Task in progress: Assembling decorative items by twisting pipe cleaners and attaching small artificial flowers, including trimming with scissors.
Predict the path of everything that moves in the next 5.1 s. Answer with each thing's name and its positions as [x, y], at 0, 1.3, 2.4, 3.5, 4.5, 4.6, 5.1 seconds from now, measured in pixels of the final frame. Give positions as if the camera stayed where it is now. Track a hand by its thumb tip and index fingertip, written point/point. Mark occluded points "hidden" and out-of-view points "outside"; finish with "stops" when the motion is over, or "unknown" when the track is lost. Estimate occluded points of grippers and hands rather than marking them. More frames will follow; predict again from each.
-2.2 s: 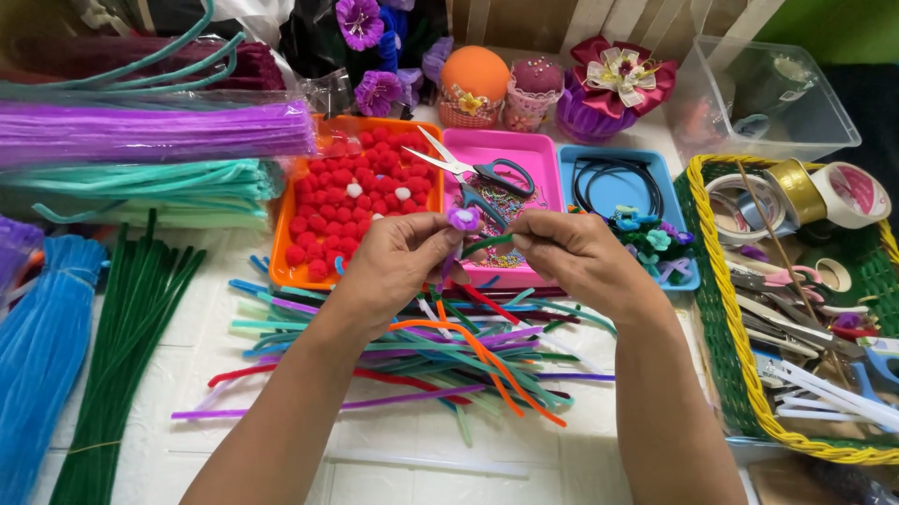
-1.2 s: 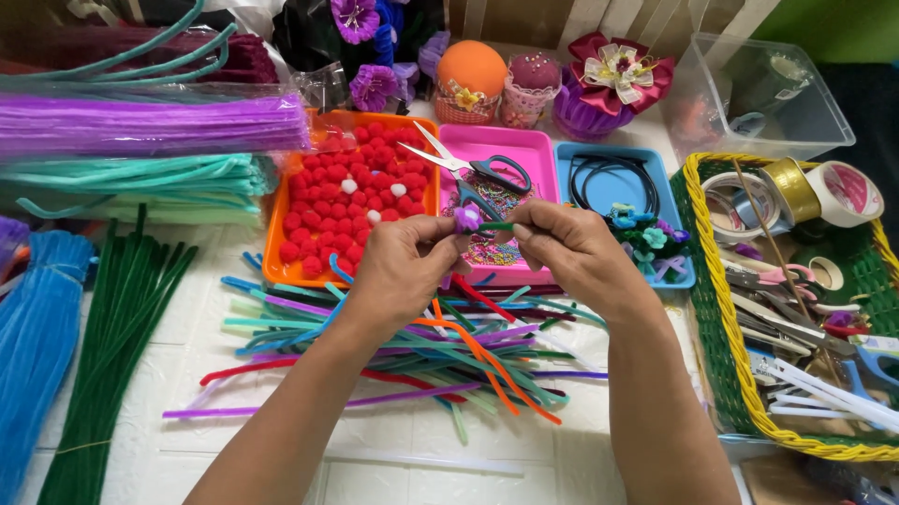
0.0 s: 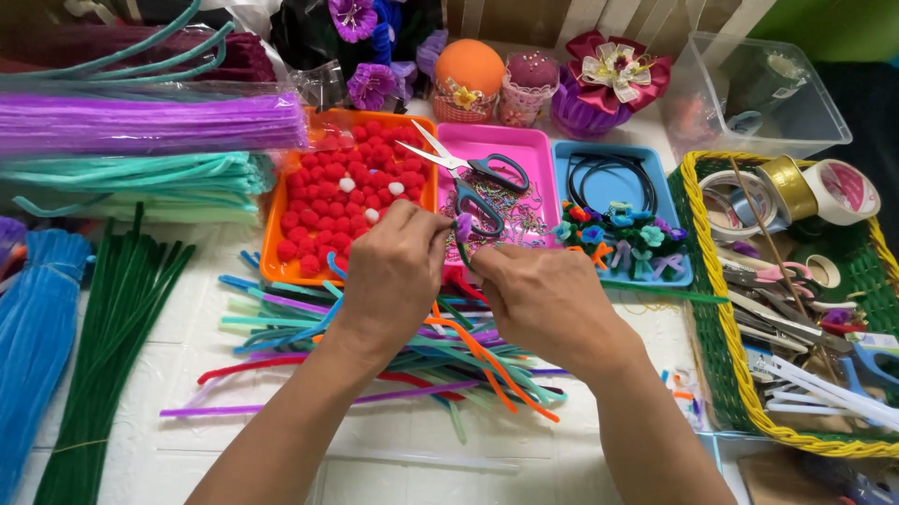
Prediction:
purple pipe-cleaner flower with green stem: [465, 226] [528, 285] [479, 212] [486, 230] [460, 254] [438, 257] [310, 253]
left hand: [445, 228]/[449, 228] [504, 280]/[506, 280] [454, 221]/[459, 221] [470, 243]/[480, 225] [466, 271]/[464, 267] [448, 275]/[447, 272] [329, 272]/[327, 253]
right hand: [487, 272]/[485, 285] [526, 245]/[519, 268] [486, 253]/[468, 260] [498, 253]/[474, 256] [476, 271]/[480, 290] [480, 277]/[474, 288] [419, 378]/[431, 367]

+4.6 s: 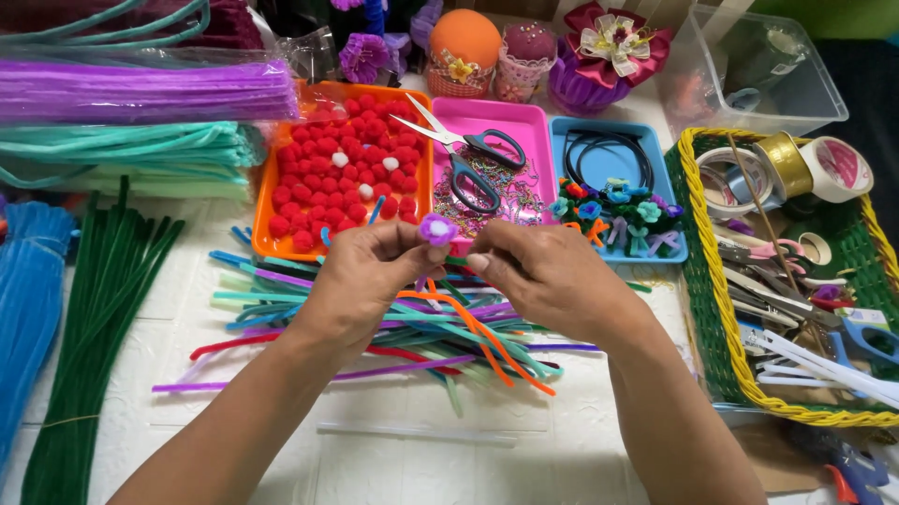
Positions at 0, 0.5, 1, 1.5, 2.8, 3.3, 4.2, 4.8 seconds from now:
purple pipe-cleaner flower with green stem: [438, 230] [307, 226] [260, 239] [256, 240] [415, 351] [419, 352] [406, 401] [426, 384]
white pipe-cleaner flower: hidden [393, 265] [393, 265] [393, 265] [425, 204] [420, 218] stops
orange pipe-cleaner flower: hidden [424, 257] [424, 262] [453, 201] [455, 171] [442, 200] stops
long orange pipe cleaner: [472, 320] [472, 320] [428, 342] [439, 329] stops
left hand: [448, 248]/[447, 246] [326, 246]/[324, 227] [280, 257]/[285, 252] [277, 259]/[280, 254] [412, 360]/[396, 366] [416, 362]/[405, 369] [402, 409]/[387, 416] [420, 392]/[407, 391]
right hand: [481, 250]/[474, 262] [417, 355]/[430, 345] [425, 296]/[442, 298] [448, 241]/[450, 243] [463, 209]/[470, 216] [455, 263]/[479, 269] [465, 302]/[467, 313] [486, 275]/[490, 289]

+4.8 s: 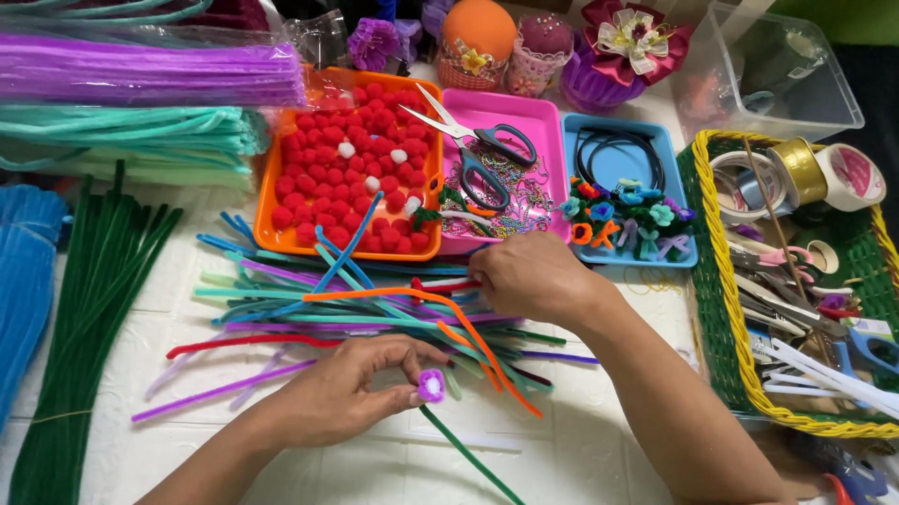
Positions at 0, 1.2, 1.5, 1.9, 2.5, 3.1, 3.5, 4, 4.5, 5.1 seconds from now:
purple pipe-cleaner flower with green stem: [431, 386] [439, 371] [438, 370] [439, 370] [439, 372] [454, 354] [448, 334] [397, 223] [354, 249] [428, 201]
dark green pipe cleaner: hidden hidden hidden hidden hidden [387, 251] [408, 227] [456, 253] [486, 264] [483, 229]
red pipe-cleaner flower: [434, 288] [434, 288] [434, 288] [422, 304] [420, 275] [454, 254] [466, 209] [481, 219] stops
left hand: [425, 394]/[411, 393] [426, 381]/[416, 380] [428, 381]/[416, 381] [428, 381]/[415, 381] [425, 382]/[417, 381] [443, 362]/[445, 360] [429, 343]/[421, 351] [409, 233]/[409, 236] [368, 265]/[380, 239] [436, 218]/[436, 227]
right hand: [492, 273]/[495, 287] [462, 305]/[460, 290] [469, 294]/[466, 286] [444, 302]/[453, 294] [442, 302]/[442, 285] [445, 265]/[460, 249] [482, 225]/[473, 199] [517, 244]/[503, 254] [593, 247]/[593, 257] [535, 240]/[527, 226]

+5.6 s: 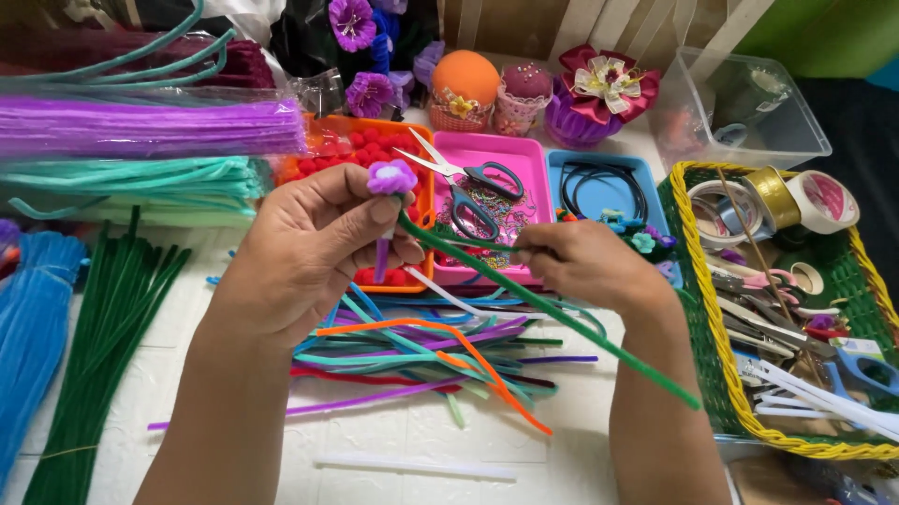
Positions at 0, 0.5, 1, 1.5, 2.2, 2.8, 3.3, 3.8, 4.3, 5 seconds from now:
purple pipe-cleaner flower with green stem: [392, 178] [399, 195] [395, 197] [452, 275] stops
dark green pipe cleaner: [475, 243] [483, 239] [491, 236] [499, 233] [395, 193] [488, 305] [531, 340] [506, 350] [498, 356] [514, 293]
left hand: [390, 206]/[399, 193] [401, 218]/[403, 215] [398, 217]/[399, 219] [436, 291]/[442, 277] [319, 157]/[335, 155] [434, 216]/[447, 204] [479, 261]/[494, 230] [482, 262]/[497, 240] [480, 270]/[498, 261] [533, 298]/[548, 287]
right hand: [529, 258]/[528, 271] [461, 279]/[469, 287] [453, 321]/[454, 317] [539, 256]/[527, 253] [524, 262]/[497, 246] [547, 216]/[525, 232] [582, 219]/[556, 205] [510, 241]/[482, 229] [494, 237]/[477, 233] [511, 210]/[500, 211]

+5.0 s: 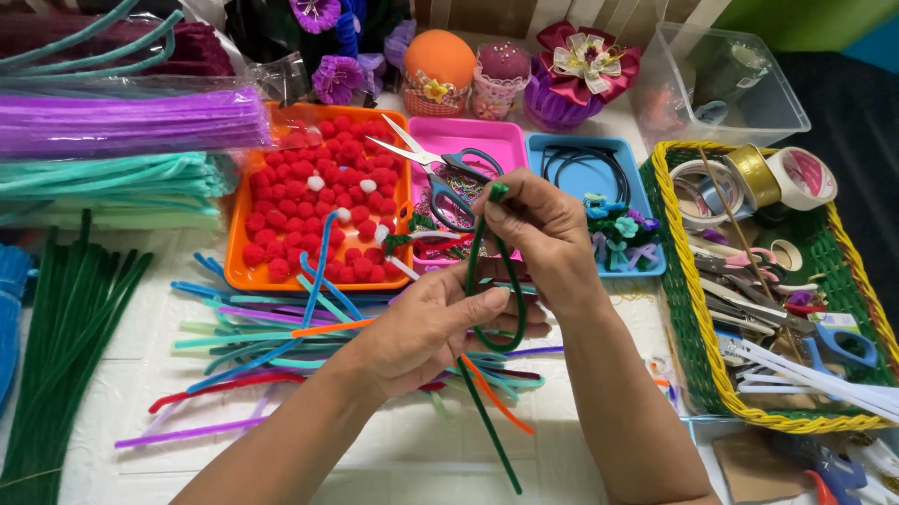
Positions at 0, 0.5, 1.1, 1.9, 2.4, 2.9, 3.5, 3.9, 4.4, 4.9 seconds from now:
blue-and-gray handled scissors: [434, 163] [434, 163] [434, 163] [435, 161] [454, 106] [397, 225] [411, 229] [420, 233] [431, 246] [497, 212]
dark green pipe cleaner: [496, 288] [463, 251] [450, 258] [386, 209] [350, 182] [216, 139] [321, 169] [386, 195] [419, 217] [362, 191]
left hand: [515, 293]/[530, 279] [476, 276]/[474, 288] [459, 272]/[459, 291] [401, 218]/[406, 231] [362, 186]/[372, 191] [235, 139]/[246, 138] [335, 167]/[342, 159] [403, 202]/[405, 209] [418, 222]/[425, 226] [373, 201]/[385, 204]
right hand: [489, 202]/[479, 203] [473, 205]/[462, 211] [463, 213]/[445, 196] [472, 176]/[478, 159] [463, 141]/[474, 134] [424, 249]/[391, 270] [397, 270]/[419, 251] [413, 267]/[438, 261] [422, 282]/[458, 279] [484, 226]/[484, 256]

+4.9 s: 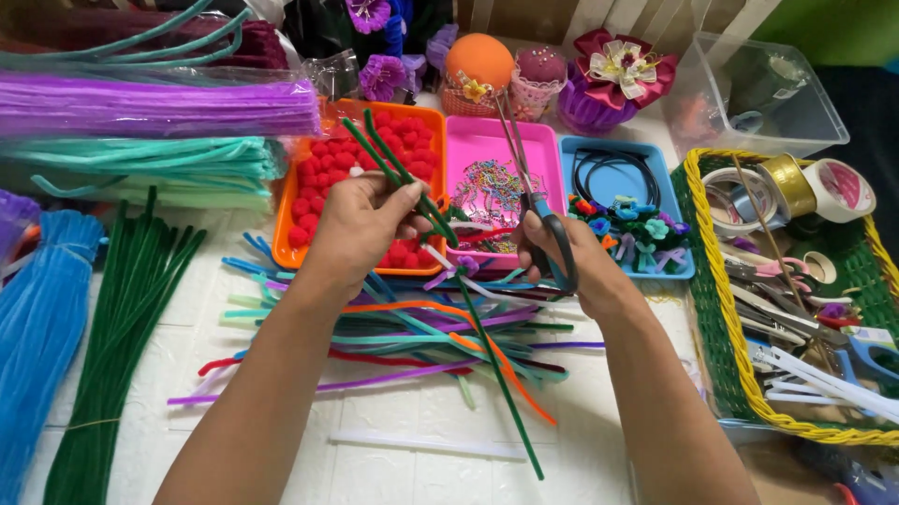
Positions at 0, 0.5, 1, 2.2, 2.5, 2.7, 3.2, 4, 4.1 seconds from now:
blue-and-gray handled scissors: [532, 203] [559, 206] [535, 247] [510, 256] [510, 255] [550, 245] [559, 227] [500, 262] [500, 261]
dark green pipe cleaner: [405, 178] [449, 243] [435, 232] [467, 228] [470, 231] [495, 217] [518, 198] [460, 248] [459, 248]
left hand: [415, 187]/[425, 192] [451, 249]/[457, 256] [442, 236]/[452, 238] [458, 237]/[461, 232] [458, 246]/[467, 235] [453, 224]/[466, 226] [486, 280]/[497, 255] [479, 271]/[497, 202] [477, 270]/[494, 211]
right hand: [519, 217]/[516, 247] [540, 224]/[553, 247] [527, 276]/[553, 284] [508, 289]/[528, 290] [505, 288]/[533, 289] [535, 267]/[553, 273] [556, 258]/[566, 271] [511, 293]/[516, 303] [512, 290]/[513, 303]

